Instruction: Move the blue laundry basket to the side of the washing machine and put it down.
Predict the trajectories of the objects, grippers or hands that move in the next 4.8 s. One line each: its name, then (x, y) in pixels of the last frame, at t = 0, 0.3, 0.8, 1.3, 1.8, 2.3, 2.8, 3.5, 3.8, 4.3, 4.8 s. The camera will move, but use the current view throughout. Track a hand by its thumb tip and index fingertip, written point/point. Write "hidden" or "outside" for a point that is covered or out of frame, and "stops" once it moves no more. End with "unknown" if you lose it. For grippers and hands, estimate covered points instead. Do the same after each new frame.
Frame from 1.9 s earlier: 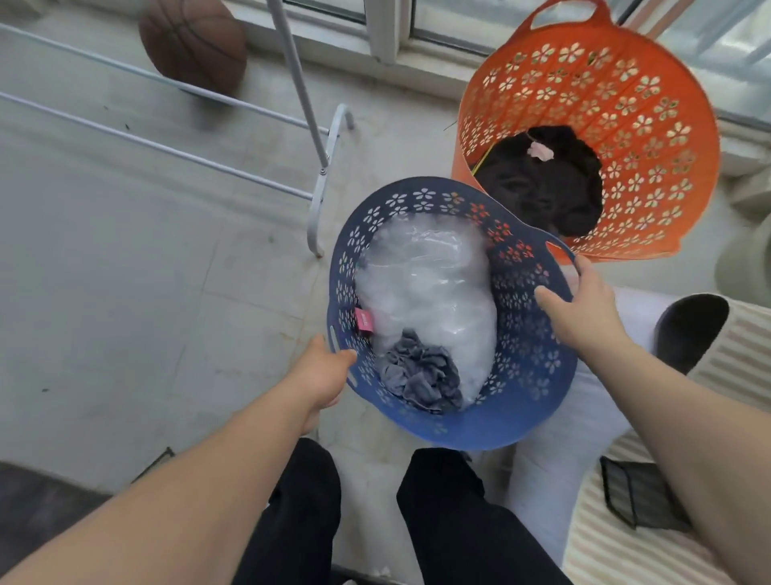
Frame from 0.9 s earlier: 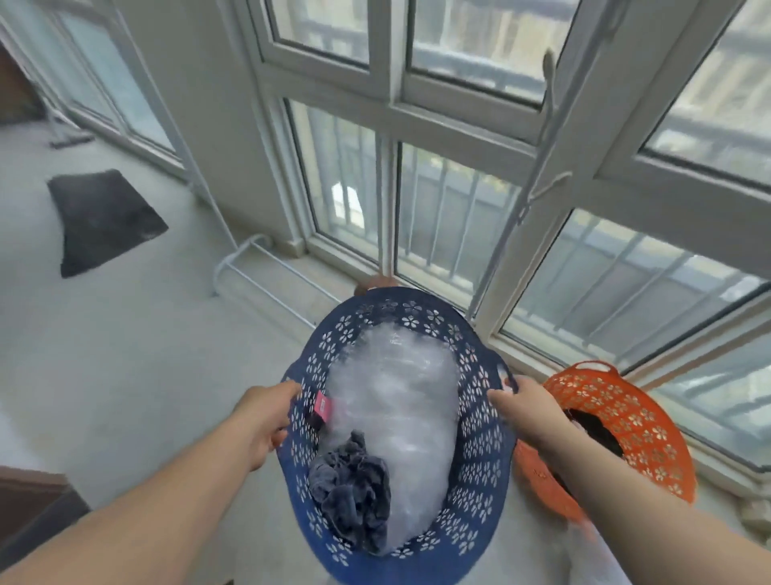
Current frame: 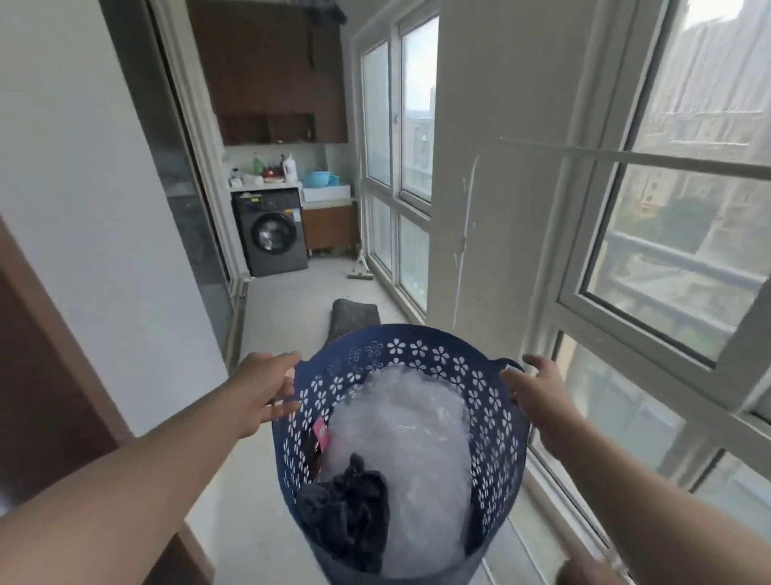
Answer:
blue laundry basket: (402, 456) (369, 370) (320, 288) (299, 249) (287, 221) (276, 213) (285, 210) (307, 202) (317, 207) (328, 224) (336, 243)
left hand: (300, 355)/(295, 365) (284, 291)/(282, 302) (255, 236)/(255, 243) (252, 207)/(245, 210) (251, 190)/(248, 193) (248, 188)/(246, 190) (263, 185)/(261, 189) (295, 181)/(295, 183) (308, 187)/(308, 188) (322, 207)/(324, 209) (328, 228)/(332, 229)
right hand: (504, 381)/(520, 361) (441, 293)/(452, 282) (357, 232)/(355, 231) (328, 210)/(328, 210) (308, 190)/(308, 192) (295, 189)/(294, 190) (302, 191)/(303, 195) (319, 190)/(321, 194) (328, 195)/(328, 196) (334, 214)/(334, 212) (338, 233)/(337, 235)

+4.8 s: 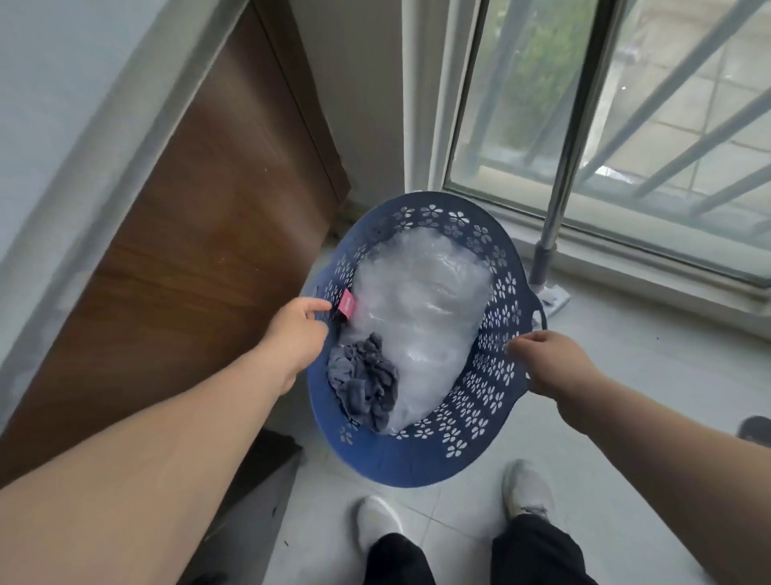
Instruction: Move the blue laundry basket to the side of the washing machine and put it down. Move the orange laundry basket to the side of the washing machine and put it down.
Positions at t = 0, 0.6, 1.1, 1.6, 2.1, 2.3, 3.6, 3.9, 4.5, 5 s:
left hand: (314, 327)/(326, 302) (348, 327)/(339, 293) (514, 323)/(370, 125) unknown
right hand: (509, 352)/(515, 367) (516, 357)/(516, 356) outside unknown

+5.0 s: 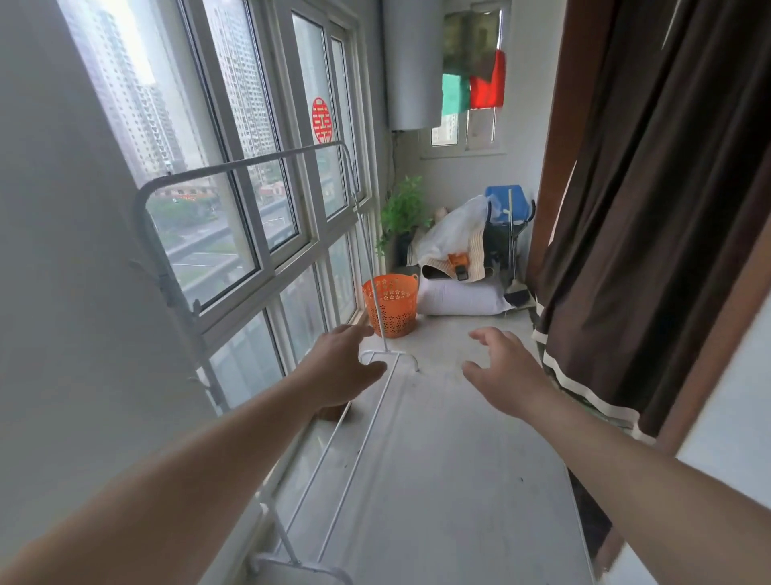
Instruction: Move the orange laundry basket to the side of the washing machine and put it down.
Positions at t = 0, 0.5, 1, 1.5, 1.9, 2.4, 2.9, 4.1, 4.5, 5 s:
orange laundry basket: (392, 304) (392, 304) (392, 304) (392, 304) (392, 304) (392, 304) (392, 304) (394, 303) (398, 291) (396, 260)
left hand: (384, 362)/(373, 328) (385, 258)/(377, 248) (411, 231)/(405, 227) (414, 220)/(409, 220) (405, 213)/(399, 214) (401, 217)/(393, 221) (391, 229)/(384, 233) (374, 280)/(366, 283) (379, 265)/(375, 269) (375, 231)/(371, 235)
right hand: (465, 364)/(472, 336) (436, 261)/(443, 249) (447, 228)/(450, 223) (438, 216)/(440, 213) (431, 205)/(433, 203) (419, 215)/(418, 217) (414, 226)/(414, 228) (406, 273)/(408, 277) (405, 258)/(407, 258) (402, 221)/(404, 225)

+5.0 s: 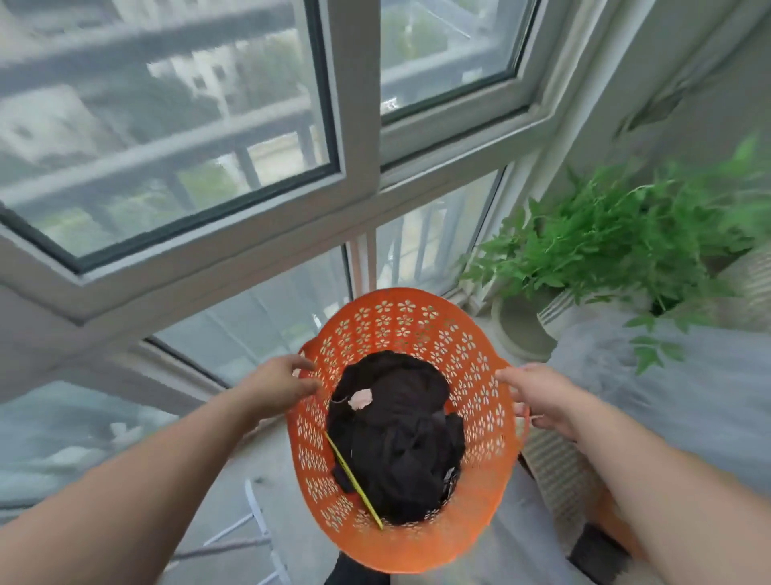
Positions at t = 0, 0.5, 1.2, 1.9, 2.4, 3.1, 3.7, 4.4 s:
orange laundry basket: (404, 429) (421, 470) outside hidden hidden hidden hidden hidden
left hand: (324, 380)/(315, 368) outside/(300, 571) unknown
right hand: (493, 376)/(495, 387) (568, 417)/(554, 411) outside unknown

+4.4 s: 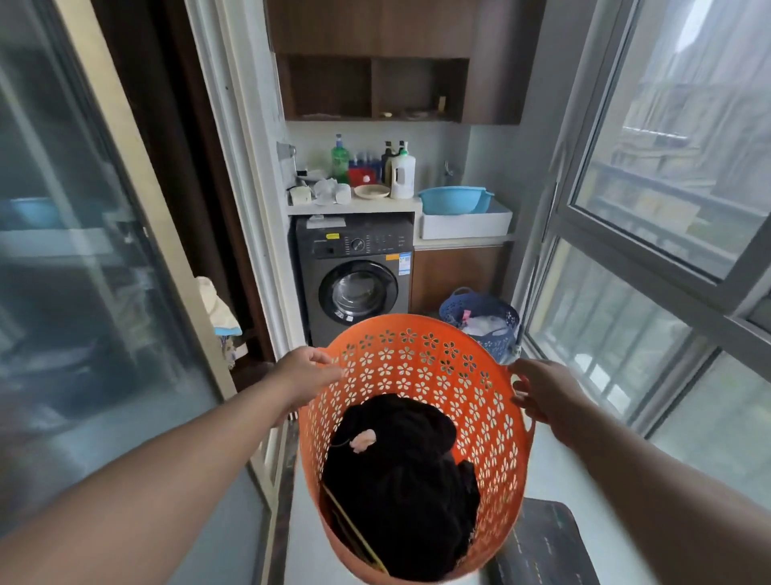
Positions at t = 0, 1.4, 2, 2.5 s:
orange laundry basket: (416, 449) (400, 292) (399, 319) (402, 313)
left hand: (348, 370)/(333, 364) (392, 275)/(391, 276) (392, 304)/(395, 307) (396, 298)/(399, 301)
right hand: (511, 369)/(507, 377) (421, 302)/(421, 310) (409, 336)/(407, 336) (406, 328)/(405, 328)

